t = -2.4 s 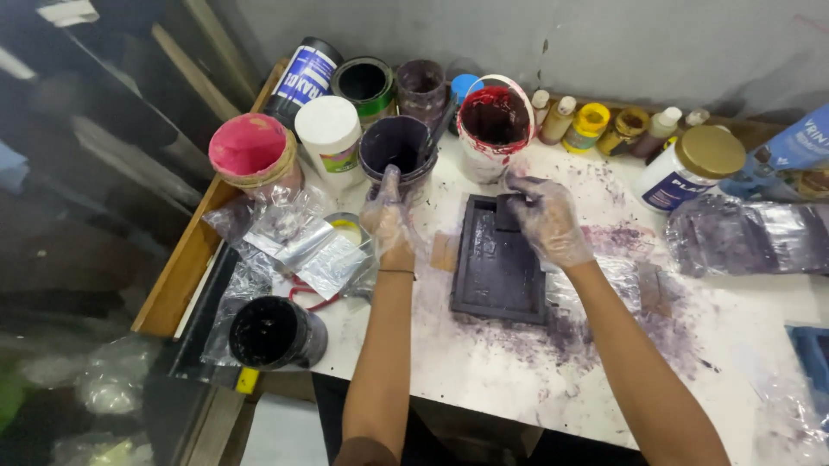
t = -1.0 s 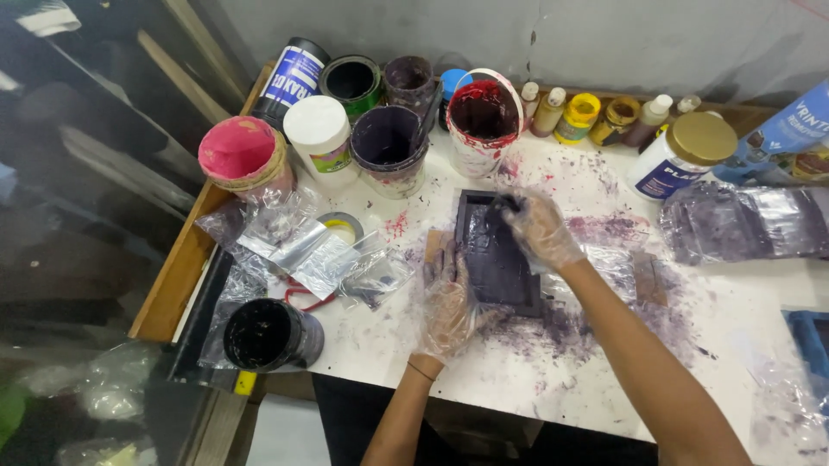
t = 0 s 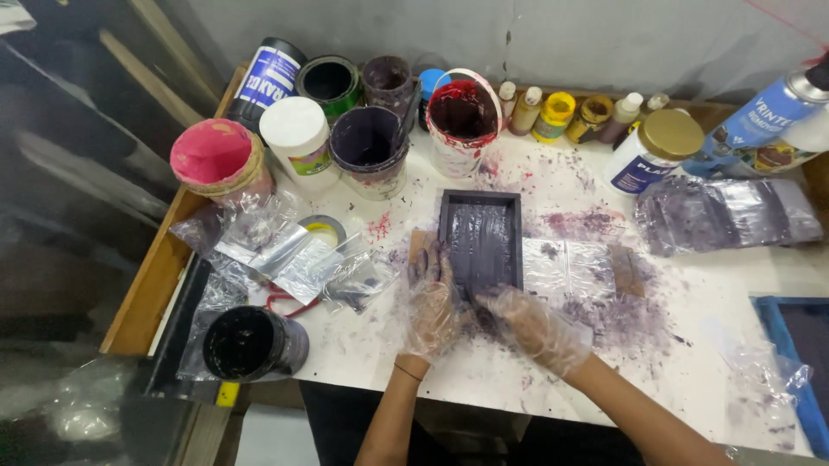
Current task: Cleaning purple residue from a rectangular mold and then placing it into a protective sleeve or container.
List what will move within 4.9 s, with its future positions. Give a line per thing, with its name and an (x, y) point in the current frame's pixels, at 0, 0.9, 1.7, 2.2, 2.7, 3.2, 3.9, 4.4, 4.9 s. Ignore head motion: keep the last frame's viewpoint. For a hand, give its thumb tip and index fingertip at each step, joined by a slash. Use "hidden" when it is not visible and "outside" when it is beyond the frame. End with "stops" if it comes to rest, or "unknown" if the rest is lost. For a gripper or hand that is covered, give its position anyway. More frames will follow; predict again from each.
purple-stained rectangular frame (mold): (481, 251) (485, 250) (457, 248) (461, 263) (479, 259) (486, 259) stops
small purple-stained squeegee: (486, 306) (490, 216) (490, 216) (490, 216) (490, 216) (490, 216) (496, 209) (495, 304) (488, 200)
left hand: (474, 309)/(447, 253) (465, 279)/(449, 241) (420, 250)/(414, 240) (427, 274)/(409, 251) (441, 263)/(433, 241) (449, 256)/(435, 236) (461, 264)/(441, 241) (456, 259)/(440, 233) (458, 257)/(440, 233)
right hand: (497, 309)/(480, 299) (537, 218)/(530, 206) (583, 290)/(582, 251) (581, 292)/(582, 253) (581, 297)/(582, 260) (620, 233)/(616, 222) (495, 222)/(491, 209) (513, 322)/(497, 307) (501, 206)/(494, 177)

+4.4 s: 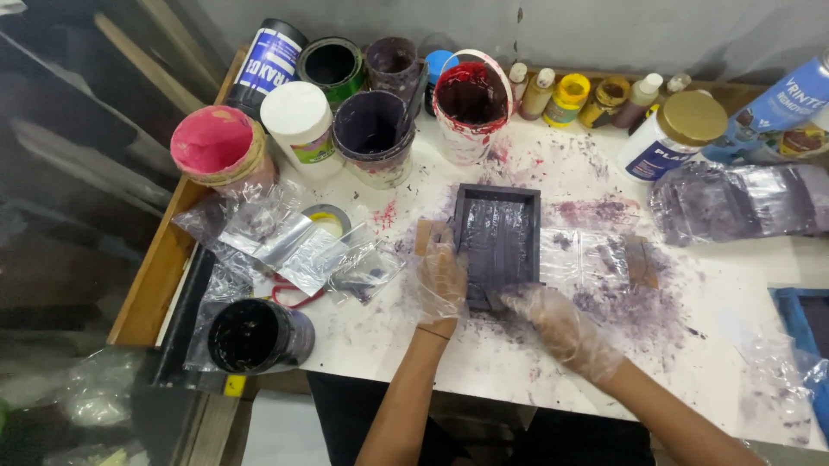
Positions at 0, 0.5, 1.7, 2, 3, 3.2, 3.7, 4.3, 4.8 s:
purple-stained rectangular frame (mold): (497, 249) (498, 254) (462, 247) (433, 277) (532, 259) stops
small purple-stained squeegee: (505, 299) (499, 192) (530, 202) (530, 202) (530, 202) (530, 202) (530, 202) (531, 203) (527, 276)
left hand: (465, 253)/(449, 226) (467, 251)/(449, 226) (436, 251)/(419, 251) (406, 296)/(392, 282) (492, 254)/(480, 249) (494, 261)/(481, 243) (502, 266)/(487, 232) (503, 266)/(485, 238) (497, 245)/(491, 251)
right hand: (523, 316)/(507, 301) (512, 197)/(505, 167) (595, 294)/(593, 251) (594, 296)/(593, 253) (589, 294)/(589, 251) (589, 296)/(589, 257) (602, 274)/(598, 250) (538, 209)/(532, 191) (558, 275)/(533, 263)

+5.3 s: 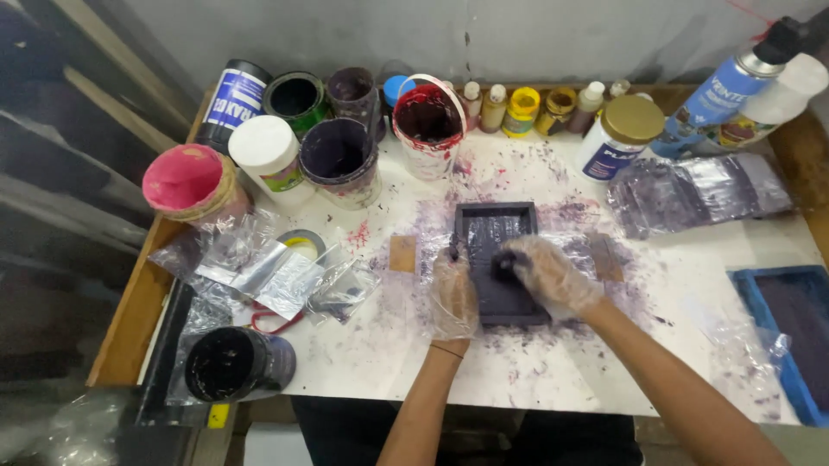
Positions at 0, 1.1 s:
small purple-stained squeegee: (504, 265) (501, 210)
left hand: (468, 250)/(465, 253) (444, 264)/(436, 233)
right hand: (506, 270)/(496, 255) (526, 266)/(541, 245)

